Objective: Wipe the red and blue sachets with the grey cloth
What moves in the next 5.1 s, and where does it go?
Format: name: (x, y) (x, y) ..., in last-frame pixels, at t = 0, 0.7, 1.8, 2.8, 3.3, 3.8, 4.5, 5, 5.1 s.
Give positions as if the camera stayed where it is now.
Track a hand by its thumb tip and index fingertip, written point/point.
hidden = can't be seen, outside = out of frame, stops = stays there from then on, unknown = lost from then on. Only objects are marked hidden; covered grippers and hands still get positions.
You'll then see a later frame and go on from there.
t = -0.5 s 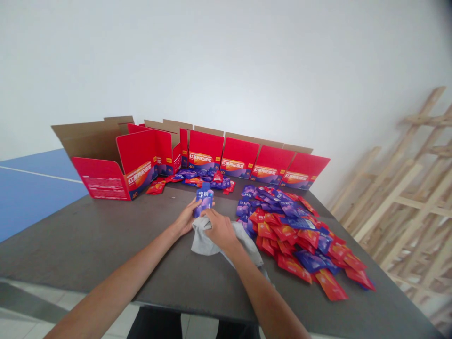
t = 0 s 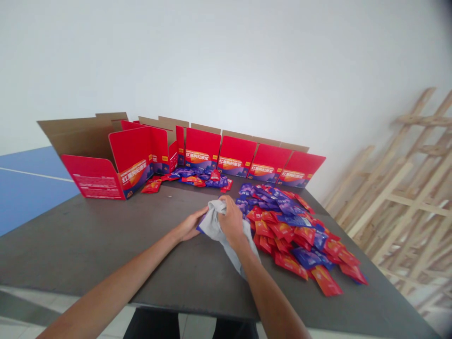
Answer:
grey cloth: (222, 228) (218, 241) (223, 251) (222, 249) (220, 249) (216, 241) (217, 243) (218, 239) (215, 242)
blue sachet: (202, 222) (210, 204) (241, 203) hidden hidden hidden hidden hidden hidden
blue sachet: hidden hidden hidden (214, 185) (199, 212) (203, 202) stops
left hand: (210, 208)/(218, 209) (207, 203)/(214, 207) (235, 201)/(240, 201) (210, 197)/(220, 192) (187, 222)/(191, 221) (202, 204)/(207, 207) (197, 203)/(204, 210) stops
right hand: (222, 211)/(217, 202) (206, 227)/(200, 218) (194, 241)/(194, 234) (195, 240)/(195, 234) (195, 240)/(194, 233) (201, 227)/(196, 217) (200, 229)/(196, 220) (205, 226)/(199, 218) (199, 232)/(193, 224)

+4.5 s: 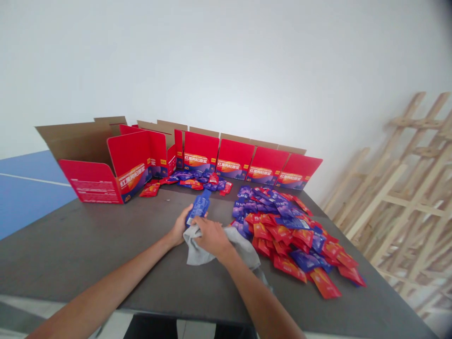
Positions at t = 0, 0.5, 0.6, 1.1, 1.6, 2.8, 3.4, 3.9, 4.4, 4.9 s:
grey cloth: (215, 247) (217, 243) (214, 246) (218, 232) (215, 245) (216, 246) (215, 245) (216, 249) (222, 252) (216, 250)
blue sachet: (199, 208) (203, 209) (200, 208) (204, 210) (198, 206) (204, 208) (207, 208) (226, 193) hidden hidden
left hand: (195, 206)/(203, 213) (200, 210)/(205, 216) (199, 207)/(206, 215) (205, 212)/(209, 211) (197, 204)/(200, 201) (202, 208)/(204, 208) (202, 209)/(204, 208) (228, 186)/(228, 187) unknown
right hand: (199, 233)/(194, 224) (203, 229)/(198, 221) (198, 236)/(191, 228) (216, 219)/(211, 209) (203, 233)/(193, 224) (203, 231)/(196, 222) (201, 232)/(195, 224) (194, 242)/(195, 235) (192, 241)/(190, 232) (195, 241)/(192, 234)

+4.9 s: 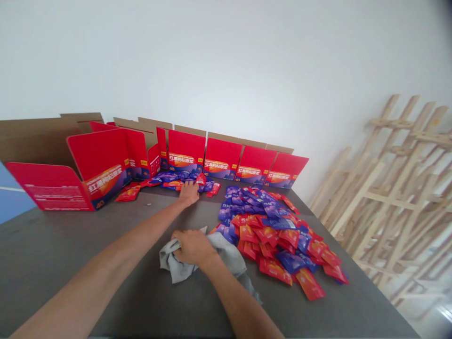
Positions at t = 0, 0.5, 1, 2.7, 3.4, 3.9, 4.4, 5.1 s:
grey cloth: (200, 257) (200, 258) (202, 257) (203, 235) (204, 233) (197, 247) (201, 238) (202, 235)
blue sachet: hidden hidden (189, 190) (180, 232) (180, 231) (175, 203) (191, 218) hidden
left hand: (199, 194)/(201, 189) (192, 190)/(196, 188) (190, 196)/(192, 197) (188, 221)/(193, 227) (188, 222)/(188, 227) (180, 208)/(181, 204) (193, 221)/(199, 213) (192, 222)/(197, 215)
right hand: (176, 249)/(174, 241) (175, 249)/(174, 242) (176, 250)/(173, 242) (204, 221)/(198, 211) (206, 219)/(200, 208) (187, 234)/(179, 225) (203, 224)/(196, 212) (203, 223)/(198, 210)

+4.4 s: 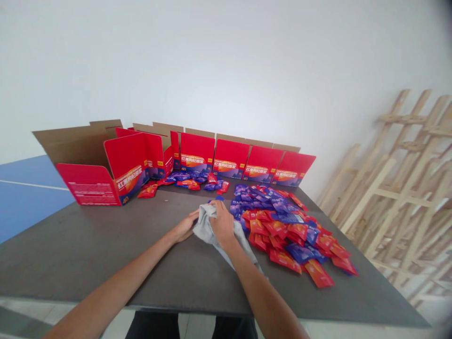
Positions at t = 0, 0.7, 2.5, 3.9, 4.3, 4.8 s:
grey cloth: (215, 230) (215, 227) hidden (216, 240) stops
blue sachet: (207, 211) hidden (249, 217) stops
left hand: (207, 215)/(212, 208) (207, 215)/(210, 209) (227, 206)/(231, 204) unknown

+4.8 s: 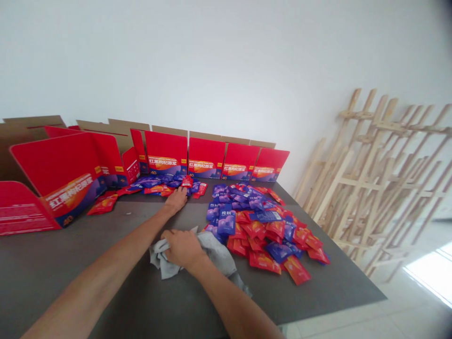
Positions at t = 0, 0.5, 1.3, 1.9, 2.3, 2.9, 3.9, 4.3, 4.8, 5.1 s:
grey cloth: (191, 253) (191, 254) (191, 253) (191, 254) (190, 241) (189, 247) (192, 249) (191, 252) stops
blue sachet: hidden hidden hidden (180, 214) (159, 248) (168, 225) (166, 222) (169, 218) (170, 217) (193, 204)
left hand: (186, 197)/(186, 193) (188, 196)/(185, 192) (178, 198)/(184, 196) (175, 220)/(179, 206) (172, 232)/(184, 232) (164, 230)/(173, 225) (167, 223)/(171, 214) (166, 222)/(170, 212) (166, 217)/(169, 208) (197, 205)/(199, 197)
right hand: (166, 249)/(165, 241) (166, 250)/(164, 240) (166, 249)/(164, 240) (167, 246)/(164, 237) (186, 226)/(179, 216) (178, 232)/(172, 224) (179, 234)/(172, 225) (176, 239)/(167, 230) (173, 242)/(164, 235) (164, 253)/(159, 243)

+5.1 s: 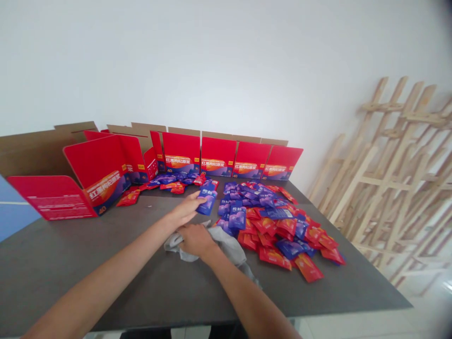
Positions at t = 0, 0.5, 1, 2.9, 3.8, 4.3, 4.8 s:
blue sachet: (206, 199) (251, 215) (254, 260) stops
red sachet: (129, 199) (129, 199) (129, 199) (155, 198) (180, 212) (179, 214) (174, 212)
left hand: (209, 200)/(211, 193) (250, 215)/(251, 209) (229, 212)/(237, 207) (159, 202)/(155, 192) (173, 218)/(175, 221) (173, 217)/(181, 218) (177, 212)/(178, 209)
right hand: (180, 242)/(176, 233) (179, 241)/(175, 239) (181, 238)/(176, 237) (184, 235)/(176, 227) (179, 238)/(171, 229) (181, 237)/(172, 229) (186, 229)/(178, 221)

